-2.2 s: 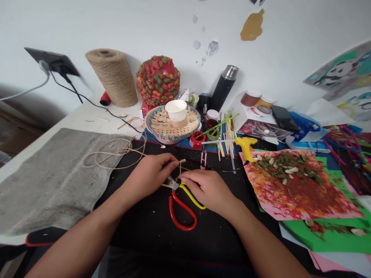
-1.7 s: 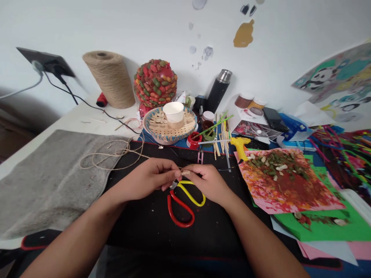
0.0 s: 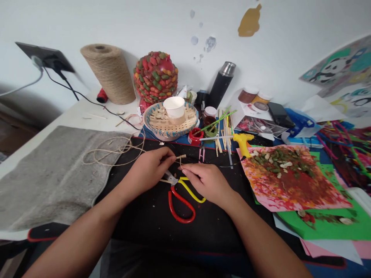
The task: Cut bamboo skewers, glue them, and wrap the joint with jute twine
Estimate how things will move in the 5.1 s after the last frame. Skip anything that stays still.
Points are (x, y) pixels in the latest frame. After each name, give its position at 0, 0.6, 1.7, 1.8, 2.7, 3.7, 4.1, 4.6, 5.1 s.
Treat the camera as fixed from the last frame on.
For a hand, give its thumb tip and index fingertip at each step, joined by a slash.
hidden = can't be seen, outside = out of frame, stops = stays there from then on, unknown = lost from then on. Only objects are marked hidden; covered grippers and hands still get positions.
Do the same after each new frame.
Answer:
short bamboo skewer bundle: (179, 158) (183, 170) (180, 162) (180, 160) (185, 180) (178, 160) (178, 154) (178, 155) (187, 183)
left hand: (176, 157)/(174, 164) (185, 170)/(179, 176) (177, 162)/(176, 167) (177, 161)/(176, 166) (184, 180)/(179, 185) (174, 159)/(173, 165) (177, 154)/(174, 161) (179, 155)/(175, 159) (187, 183)/(179, 188)
right hand: (183, 171)/(175, 171) (187, 167)/(180, 170) (184, 172)/(177, 171) (183, 173)/(176, 171) (187, 170)/(182, 174) (181, 175)/(177, 178) (179, 176)/(175, 183) (183, 171)/(183, 180) (186, 170)/(180, 175)

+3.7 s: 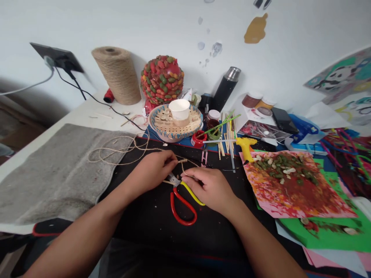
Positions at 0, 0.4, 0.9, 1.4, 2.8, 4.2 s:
short bamboo skewer bundle: (181, 161) (181, 156) (182, 156) (189, 185) (184, 160) (183, 172)
left hand: (177, 161)/(176, 166) (180, 155)/(177, 162) (183, 156)/(178, 161) (190, 185)/(182, 189) (184, 160)/(181, 167) (181, 171)/(181, 176)

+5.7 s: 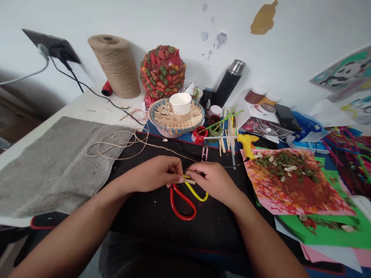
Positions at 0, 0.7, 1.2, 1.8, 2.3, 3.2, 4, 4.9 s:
short bamboo skewer bundle: (187, 181) (182, 168) (184, 156) (185, 159) (186, 152) (179, 146) (179, 143) (181, 146)
left hand: (186, 180)/(180, 181) (180, 167)/(179, 169) (180, 156)/(182, 157) (187, 165)/(183, 160) (187, 155)/(181, 164) (185, 151)/(180, 153) (181, 146)/(174, 154) (180, 146)/(175, 149)
right hand: (189, 172)/(184, 176) (186, 172)/(180, 172) (186, 172)/(179, 172) (186, 169)/(181, 173) (184, 172)/(181, 168) (186, 168)/(180, 168) (189, 165)/(183, 165) (188, 166)/(180, 169)

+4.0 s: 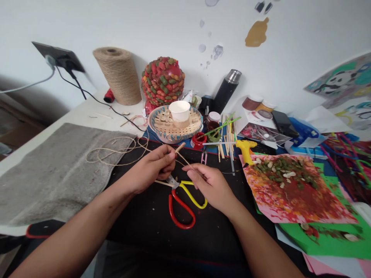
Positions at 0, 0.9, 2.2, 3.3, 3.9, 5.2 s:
short bamboo skewer bundle: (178, 150) (180, 153) (183, 167) (189, 190) (186, 183) (188, 190)
left hand: (179, 153)/(173, 160) (179, 153)/(174, 155) (182, 167)/(178, 169) (190, 185)/(181, 185) (184, 182)/(181, 184) (189, 187)/(182, 186)
right hand: (188, 171)/(182, 171) (187, 173)/(179, 176) (188, 174)/(182, 175) (183, 180)/(177, 185) (188, 177)/(182, 179) (185, 182)/(182, 185)

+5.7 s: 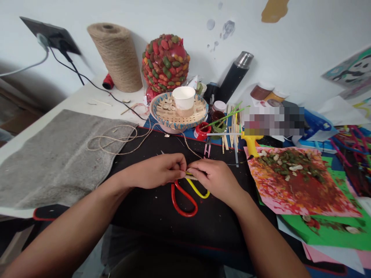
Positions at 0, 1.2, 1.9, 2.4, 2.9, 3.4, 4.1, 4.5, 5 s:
short bamboo skewer bundle: (189, 176) (191, 157) (194, 156) (196, 153) (193, 145) (193, 143) (201, 173) (196, 177) (191, 156)
left hand: (189, 175)/(184, 175) (188, 155)/(182, 155) (192, 152)/(188, 158) (191, 158)/(186, 169) (185, 152)/(185, 156) (186, 150)/(185, 157) (193, 172)/(188, 184) (191, 180)/(185, 189) (185, 158)/(184, 167)
right hand: (189, 170)/(185, 172) (191, 161)/(184, 158) (195, 157)/(189, 157) (201, 153)/(194, 153) (199, 154)/(191, 156) (196, 157)/(187, 158) (192, 162)/(188, 166) (195, 159)/(191, 163) (196, 159)/(191, 161)

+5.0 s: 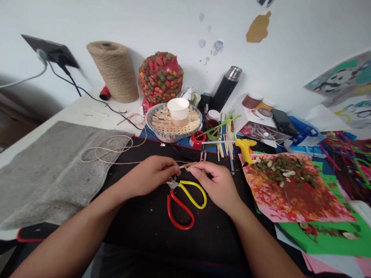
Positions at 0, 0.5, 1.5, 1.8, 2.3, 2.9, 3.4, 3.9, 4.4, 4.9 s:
short bamboo skewer bundle: (186, 165) (186, 158) (186, 154) (190, 161) (193, 181) (189, 185) (184, 162) (192, 170) (189, 191) (185, 159)
left hand: (181, 168)/(179, 177) (181, 161)/(179, 170) (180, 158)/(179, 168) (183, 162)/(180, 174) (186, 184)/(181, 193) (183, 187)/(177, 196) (180, 165)/(178, 173) (183, 169)/(180, 181) (182, 191)/(178, 201) (181, 161)/(178, 171)
right hand: (191, 168)/(186, 170) (189, 169)/(181, 169) (187, 171)/(180, 173) (186, 170)/(179, 172) (188, 175)/(182, 173) (190, 172)/(185, 175) (187, 174)/(180, 176) (184, 176)/(177, 178) (184, 179)/(177, 182) (185, 175)/(179, 176)

